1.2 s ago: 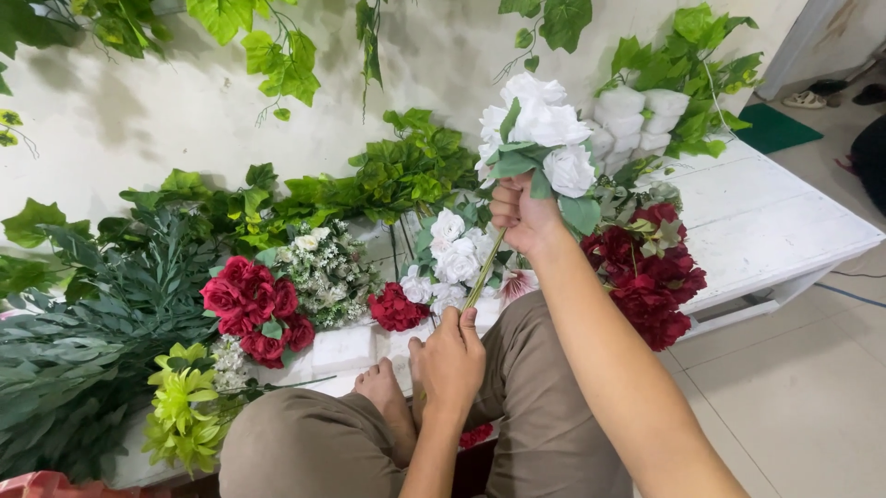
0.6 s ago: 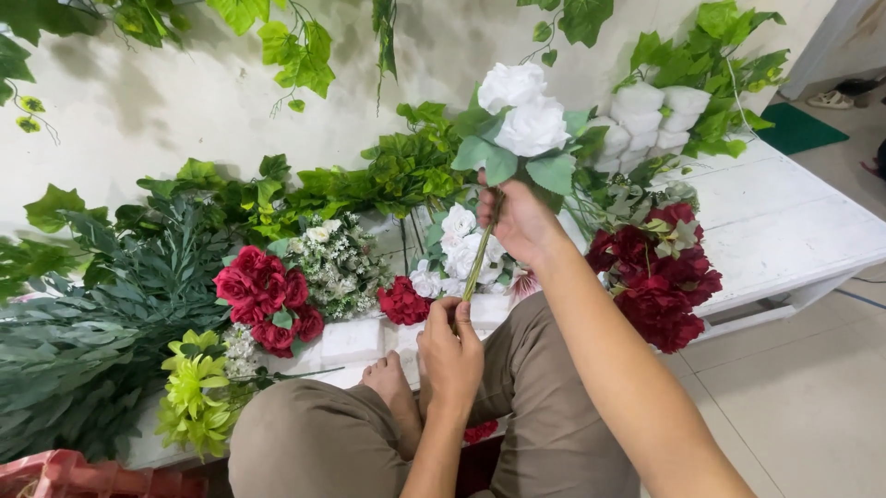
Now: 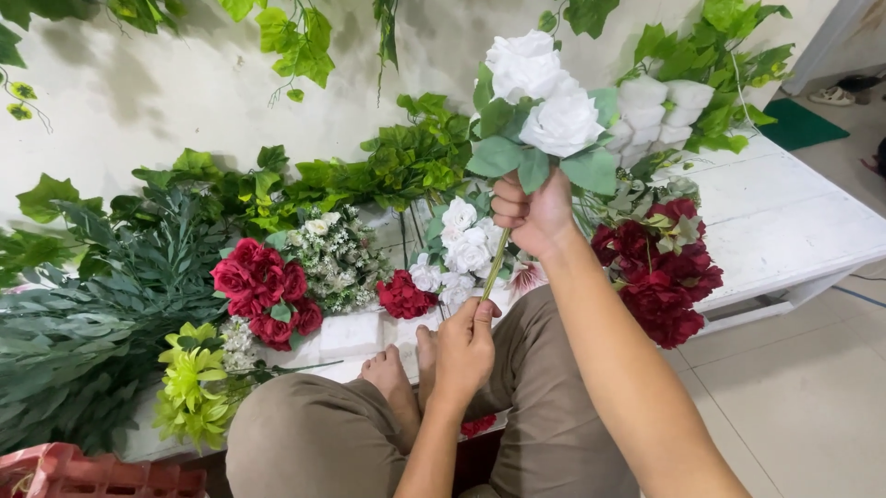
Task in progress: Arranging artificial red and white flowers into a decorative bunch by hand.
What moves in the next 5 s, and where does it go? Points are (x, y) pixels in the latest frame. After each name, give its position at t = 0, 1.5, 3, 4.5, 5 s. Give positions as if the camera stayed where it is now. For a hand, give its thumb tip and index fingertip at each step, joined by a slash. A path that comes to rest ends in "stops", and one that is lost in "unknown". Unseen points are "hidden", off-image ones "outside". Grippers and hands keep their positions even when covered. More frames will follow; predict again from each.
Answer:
bunch of white artificial roses with long green stems: (533, 145) (546, 152) (547, 144) (404, 146) (445, 192)
left hand: (484, 304)/(499, 321) (478, 308)/(492, 326) (476, 311)/(475, 316) (446, 317)/(449, 318) (453, 322)/(460, 329)
right hand: (513, 164)/(535, 186) (506, 160)/(539, 181) (503, 168)/(507, 170) (434, 291)/(435, 272) (464, 306)/(454, 295)

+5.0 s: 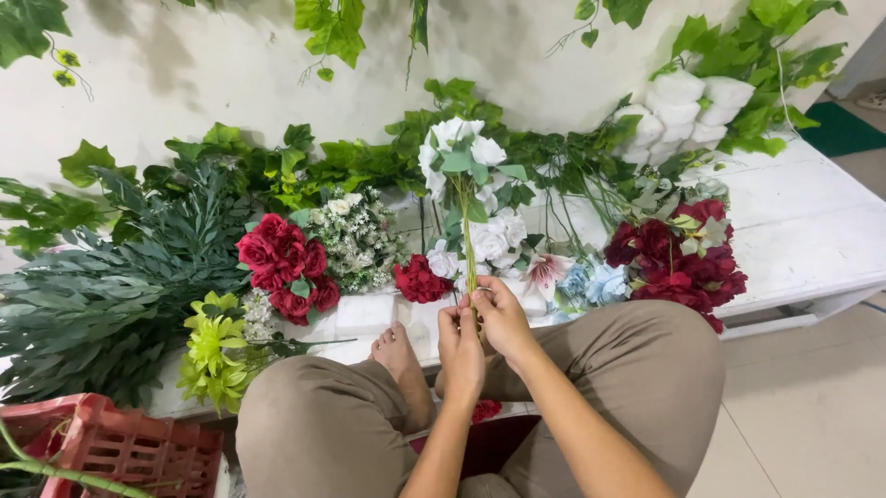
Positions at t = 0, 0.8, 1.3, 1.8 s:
bunch of white artificial roses with long green stems: (464, 177) (436, 149) (439, 155) (435, 185)
left hand: (465, 307)/(471, 314) (458, 328)/(467, 341) (459, 348)/(464, 350) (464, 355)/(466, 358)
right hand: (476, 292)/(467, 280) (460, 299)/(450, 288) (456, 319)/(449, 300) (461, 324)/(453, 309)

